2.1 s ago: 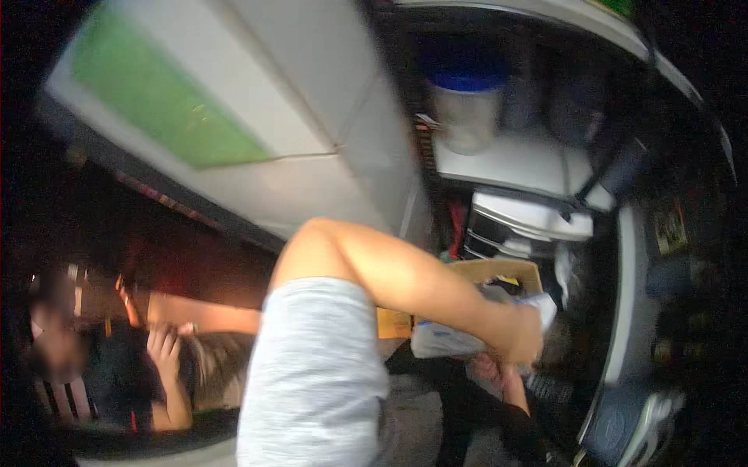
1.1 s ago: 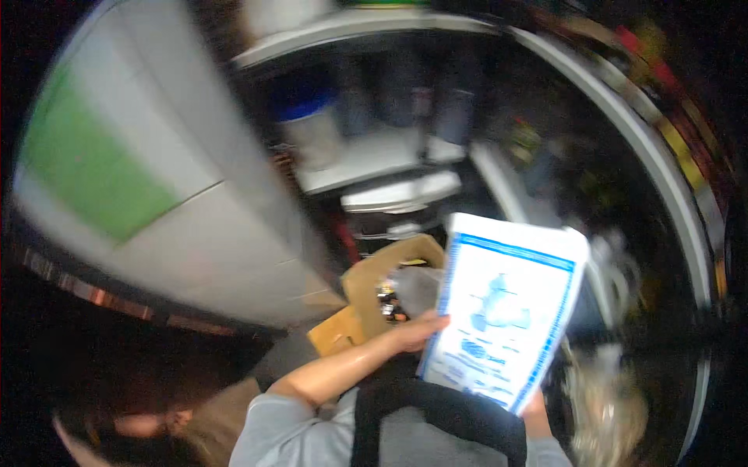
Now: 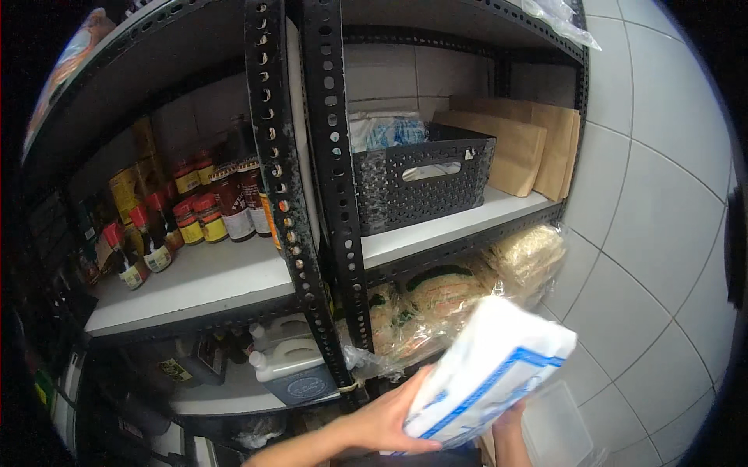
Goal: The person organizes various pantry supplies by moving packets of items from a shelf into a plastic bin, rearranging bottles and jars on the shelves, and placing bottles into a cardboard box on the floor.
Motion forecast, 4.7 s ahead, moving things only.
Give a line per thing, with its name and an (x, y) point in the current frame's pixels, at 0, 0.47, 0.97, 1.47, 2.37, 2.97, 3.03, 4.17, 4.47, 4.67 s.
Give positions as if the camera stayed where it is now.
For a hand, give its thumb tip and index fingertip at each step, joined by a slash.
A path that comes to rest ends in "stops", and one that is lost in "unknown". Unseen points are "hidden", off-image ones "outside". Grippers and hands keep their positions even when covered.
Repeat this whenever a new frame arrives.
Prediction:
large white eco bag pack with blue border: (489, 374) (609, 326) (614, 364) (558, 429) (569, 420) (578, 412) stops
black perforated plastic basket: (423, 179) (423, 179) (423, 179) (423, 179) (399, 190) (481, 226) (494, 231) (495, 438) (480, 443) (473, 449)
stack of large flat plastic bag packs: (388, 128) (388, 128) (388, 128) (388, 128) (388, 128) (411, 148) (418, 152) (481, 391) (470, 407) (469, 409)
folded square bag bundle with red dots: hidden hidden hidden hidden hidden hidden hidden (493, 462) (482, 461) (477, 466)
small square bag bundle with blue print: hidden hidden hidden hidden hidden hidden hidden (530, 419) (513, 423) (508, 432)
left hand: (436, 438)/(429, 360) (429, 186)/(436, 121) unknown
right hand: (509, 396)/(500, 361) (625, 346)/(624, 317) (638, 400)/(639, 382) (564, 438)/(575, 443) (381, 154)/(401, 152) (610, 167)/(595, 193) (634, 176)/(615, 203) (567, 450)/(580, 422) (547, 447)/(563, 420) (540, 457)/(557, 428)

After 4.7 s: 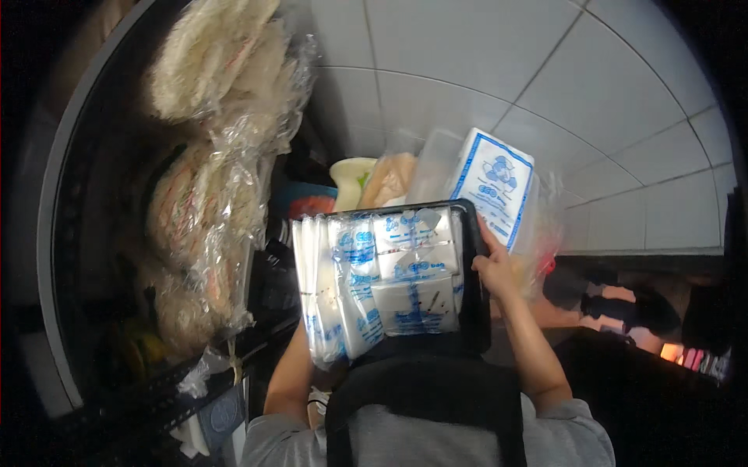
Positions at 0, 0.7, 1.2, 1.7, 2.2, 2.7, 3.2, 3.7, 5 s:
black perforated plastic basket: (397, 283) (392, 300) (428, 282) stops
stack of large flat plastic bag packs: (335, 286) (341, 276) (384, 267) (392, 261) (432, 279) (422, 266) (405, 263) (390, 262) (491, 199)
folded square bag bundle with red dots: (416, 304) (396, 322) (434, 304) (442, 300) (442, 300) (442, 300) (442, 300) (442, 300) (434, 298)
small square bag bundle with blue print: (415, 245) (413, 271) (455, 261) stops
left hand: (334, 265)/(352, 264) (339, 257)/(353, 263) (373, 240)/(371, 230) (375, 278)/(366, 258) (396, 280)/(387, 253) (433, 307)/(412, 262) (406, 287)/(381, 243) (371, 275)/(373, 252) (394, 283)/(386, 265)
right hand: (477, 261)/(474, 211) (465, 302)/(472, 269) (502, 289)/(517, 271) (399, 278)/(415, 262) (457, 302)/(468, 284) (427, 293)/(434, 273) (411, 278)/(405, 279) (409, 291)/(416, 282) (456, 296)/(466, 281)

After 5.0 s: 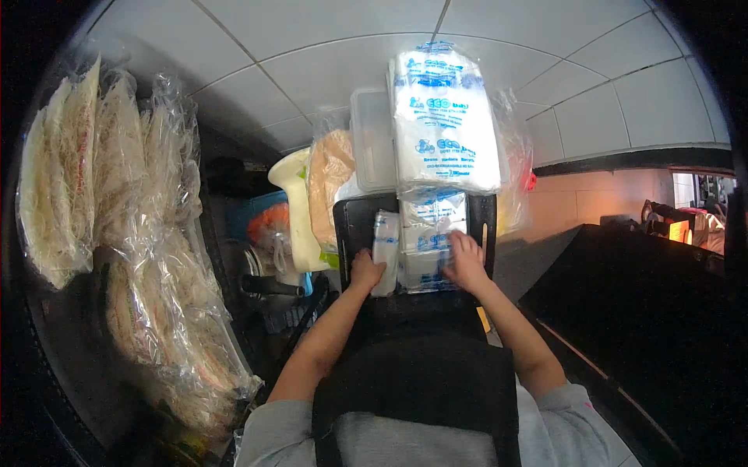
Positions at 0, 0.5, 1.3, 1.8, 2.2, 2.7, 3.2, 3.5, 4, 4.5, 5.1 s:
black perforated plastic basket: (415, 255) (415, 255) (415, 255) (415, 255) (415, 255) (415, 255) (416, 255) (410, 253) (412, 245) (551, 294) (612, 276)
narrow white plastic bag pack: (385, 251) (361, 217) (452, 141) (452, 141) (452, 141) (452, 141) (452, 141) (452, 141) (452, 141) (452, 141) hidden
folded square bag bundle with red dots: (427, 269) (443, 284) (452, 92) stops
small square bag bundle with blue print: (434, 219) (434, 219) (434, 219) (434, 220) (423, 235) (410, 234) (210, 238) (198, 270) (196, 248) (253, 232) (347, 265)
long clear bag packs with blue stripe: hidden (435, 270) (435, 270) (435, 270) (427, 278) (404, 306) (291, 236) (277, 269) (276, 261) (323, 266) (422, 300)
left hand: (380, 262)/(363, 247) (359, 234)/(359, 203) (384, 211)/(388, 206) (422, 217)/(398, 216) (416, 246)/(410, 229) (397, 278)/(392, 235) (215, 275)/(227, 244) (217, 285)/(231, 259) (206, 280)/(221, 255) (241, 255)/(258, 236) (325, 279)/(337, 262)
right hand: (448, 255)/(452, 237) (466, 295)/(464, 276) (476, 111)/(488, 103) (451, 222)/(464, 213) (439, 243)/(441, 232) (437, 261)/(443, 216) (476, 296)/(465, 277) (481, 302)/(477, 290) (456, 306)/(448, 297) (594, 316)/(594, 329) (578, 261)/(580, 258)

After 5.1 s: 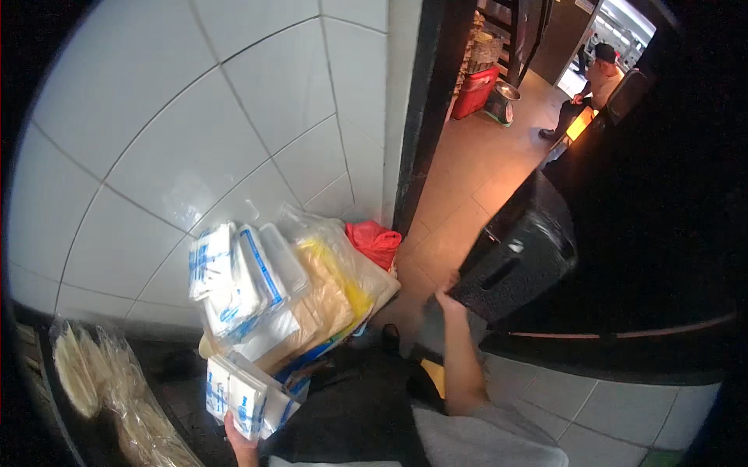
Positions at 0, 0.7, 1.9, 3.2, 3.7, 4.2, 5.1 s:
black perforated plastic basket: (514, 251) (511, 218) (483, 235) (357, 291) (355, 301) (316, 300) (280, 386)
small square bag bundle with blue print: (234, 397) (269, 383) (272, 382) (253, 397) (249, 404) (231, 409) (229, 416)
long clear bag packs with blue stripe: (273, 403) hidden hidden hidden hidden (257, 441) (258, 441)
left hand: (225, 409)/(235, 397) (250, 402)/(257, 390) (258, 397)/(264, 388) (240, 411)/(253, 406) (238, 418)/(249, 411) (225, 424)/(231, 414) (231, 424)/(238, 416)
right hand: (461, 274)/(459, 270) (470, 248)/(463, 241) (493, 277)/(479, 273) (310, 336)/(311, 330) (307, 333)/(312, 322) (365, 366)/(357, 344) (362, 415)/(351, 416)

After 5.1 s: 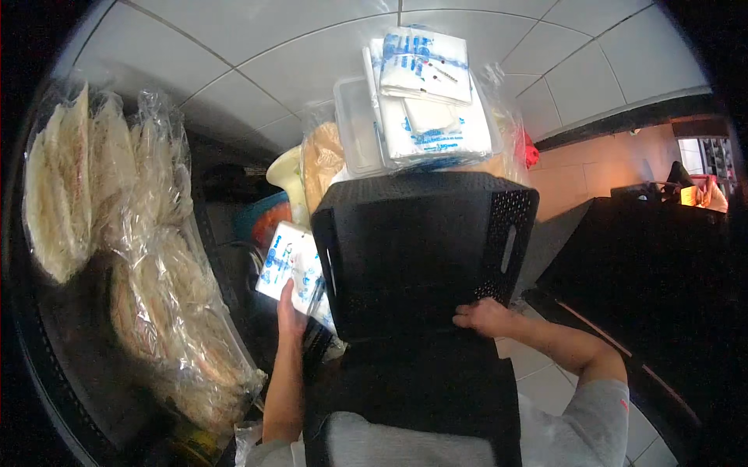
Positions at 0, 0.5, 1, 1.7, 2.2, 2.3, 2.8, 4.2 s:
black perforated plastic basket: (421, 257) (408, 245) (395, 223) stops
folded square bag bundle with red dots: (425, 65) (425, 65) (425, 65) (425, 65) (425, 65) (425, 65) (425, 65) (382, 81)
small square bag bundle with blue print: (292, 267) (273, 272) (341, 242) (374, 239) (385, 253) (381, 248) (382, 244) (361, 237)
long clear bag packs with blue stripe: (325, 313) (319, 298) (384, 253) (476, 232) (458, 228) (459, 233) (471, 230) (484, 229)
left hand: (289, 279)/(299, 269) (267, 287)/(272, 275) (305, 261)/(326, 243) (373, 251)/(360, 235) (382, 265)/(366, 244) (379, 261)/(363, 242) (369, 255)/(371, 219) (370, 106)/(361, 98)
right hand: (471, 320)/(458, 316) (470, 287)/(459, 283) (389, 264)/(374, 219) (487, 241)/(490, 208) (476, 235)/(478, 209) (481, 236)/(481, 211) (496, 235)/(496, 207) (507, 238)/(508, 215)

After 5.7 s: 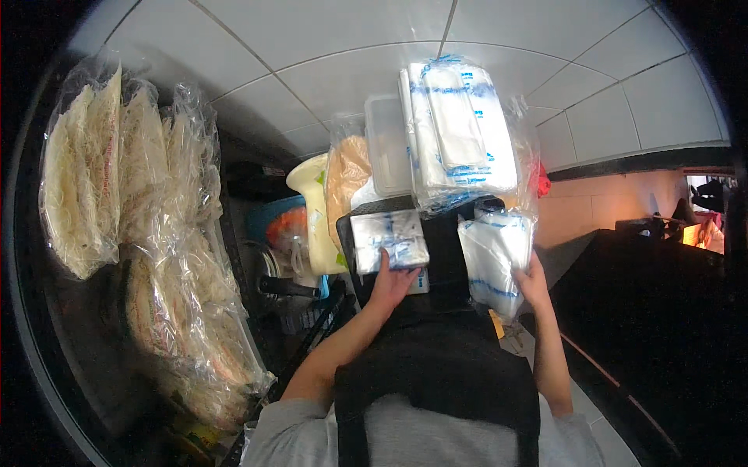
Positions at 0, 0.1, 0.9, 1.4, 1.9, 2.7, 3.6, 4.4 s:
folded square bag bundle with red dots: (389, 241) (392, 236) (403, 273) (403, 273) (403, 273) (403, 273) (403, 273) hidden
small square bag bundle with blue print: (415, 281) (415, 281) (404, 283) (411, 281) (392, 233) (393, 231) (392, 234) hidden
long clear bag packs with blue stripe: (497, 259) (494, 257) (492, 258) (492, 258) (492, 258) (484, 258) (447, 242) (410, 232)
left hand: (387, 248)/(400, 243) (403, 249)/(408, 248) (400, 293)/(400, 275) (398, 290)/(390, 271) (389, 246)/(367, 227) (399, 257)/(414, 232) (458, 250)/(438, 227) (382, 249)/(367, 230)
right hand: (514, 268)/(517, 244) (514, 267)/(517, 243) (512, 268)/(516, 242) (512, 266)/(516, 243) (512, 268)/(516, 244) (504, 273)/(509, 251) (450, 273)/(455, 252) (414, 262)/(419, 242)

